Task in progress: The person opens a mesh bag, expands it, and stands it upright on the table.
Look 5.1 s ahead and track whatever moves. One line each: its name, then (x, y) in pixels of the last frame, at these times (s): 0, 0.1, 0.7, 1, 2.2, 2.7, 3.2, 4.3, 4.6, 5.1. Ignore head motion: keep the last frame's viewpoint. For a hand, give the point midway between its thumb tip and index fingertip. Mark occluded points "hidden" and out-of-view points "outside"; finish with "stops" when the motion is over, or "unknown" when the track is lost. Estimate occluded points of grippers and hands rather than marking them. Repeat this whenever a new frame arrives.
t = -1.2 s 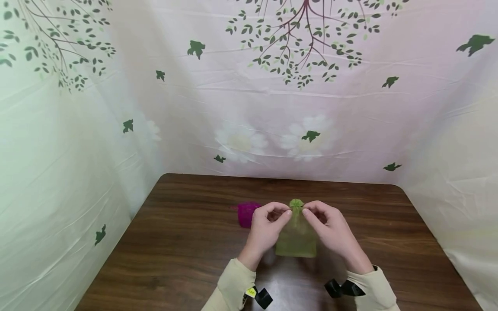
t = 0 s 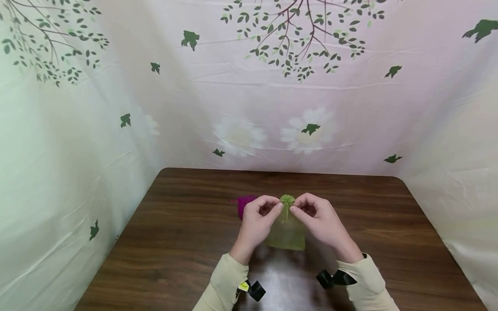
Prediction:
green mesh drawstring bag: (286, 226) (287, 223) (287, 216) (286, 214) (283, 225) (283, 224) (284, 221) (286, 221) (284, 220) (286, 216)
left hand: (287, 205) (286, 204) (282, 201) (280, 199) (281, 209) (278, 207) (275, 204) (281, 202) stops

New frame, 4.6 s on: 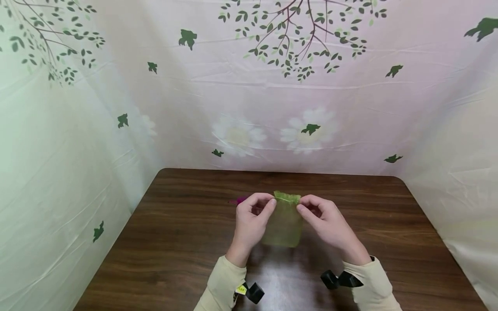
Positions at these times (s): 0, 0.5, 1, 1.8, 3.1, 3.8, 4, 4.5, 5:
green mesh drawstring bag: (284, 221) (285, 218) (287, 214) (286, 218) (286, 216) (287, 214) (287, 216) (284, 211) (287, 194)
right hand: (302, 209) (304, 205) (306, 203) (306, 204) (310, 201) (309, 202) (308, 204) (304, 209) (306, 203)

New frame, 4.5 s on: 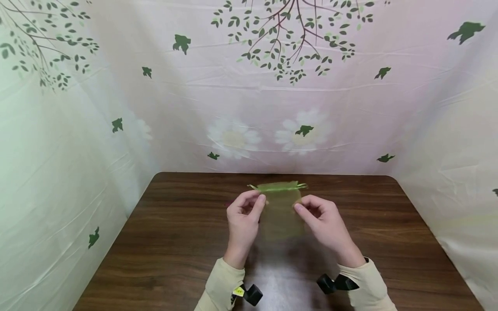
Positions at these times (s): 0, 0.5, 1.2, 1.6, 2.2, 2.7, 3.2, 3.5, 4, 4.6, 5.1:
green mesh drawstring bag: (280, 211) (282, 194) (290, 202) (291, 201) (289, 203) (289, 210) (291, 206) (291, 204) (290, 199) (288, 198) (290, 195)
left hand: (268, 197) (275, 202) (286, 209) (287, 208) (285, 209) (286, 208) (288, 213) (287, 209) (286, 205) (283, 203) (282, 198)
right hand: (300, 208) (301, 203) (309, 196) (306, 203) (302, 208) (304, 209) (306, 210) (306, 210) (303, 207) (305, 204) (308, 200)

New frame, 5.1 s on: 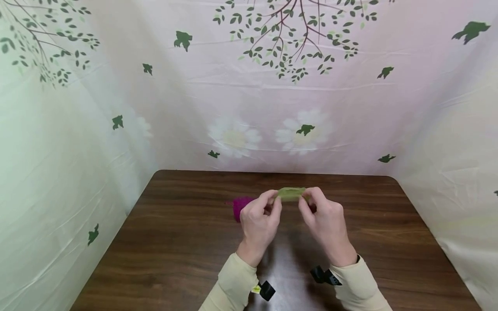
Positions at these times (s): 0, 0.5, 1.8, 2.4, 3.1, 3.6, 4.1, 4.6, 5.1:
green mesh drawstring bag: (291, 194) (290, 199) (288, 195) (288, 199) (289, 198) (289, 196) (290, 186) (287, 185) (282, 187)
left hand: (283, 197) (281, 196) (281, 198) (281, 197) (283, 197) (282, 199) (278, 195) (274, 195) (272, 195)

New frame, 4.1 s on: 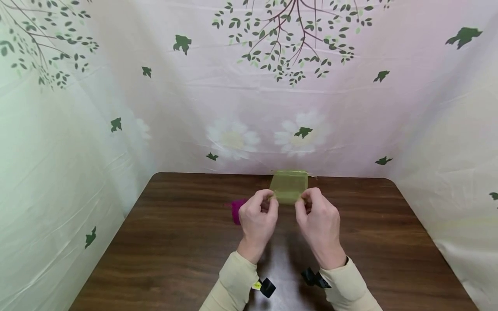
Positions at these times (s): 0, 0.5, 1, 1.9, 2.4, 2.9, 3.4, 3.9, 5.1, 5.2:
green mesh drawstring bag: (289, 187) (285, 187) (281, 188) (282, 187) (282, 193) stops
left hand: (277, 196) (272, 196) (270, 197) (270, 195) (270, 198) (269, 193) stops
right hand: (308, 199) (309, 198) (306, 199) (307, 199) (306, 202) (305, 197) (307, 195) (307, 194) (302, 191) (302, 191)

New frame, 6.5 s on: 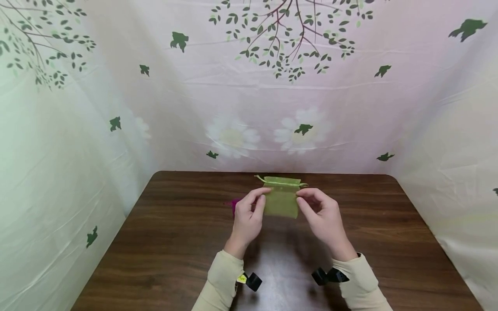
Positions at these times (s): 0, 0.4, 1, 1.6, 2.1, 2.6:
green mesh drawstring bag: (282, 198) (284, 199) (288, 204) (284, 214) (278, 214) (279, 215)
left hand: (272, 194) (273, 198) (277, 208) (276, 218) (273, 220) (273, 222)
right hand: (302, 198) (305, 199) (307, 206) (304, 214) (298, 216) (301, 218)

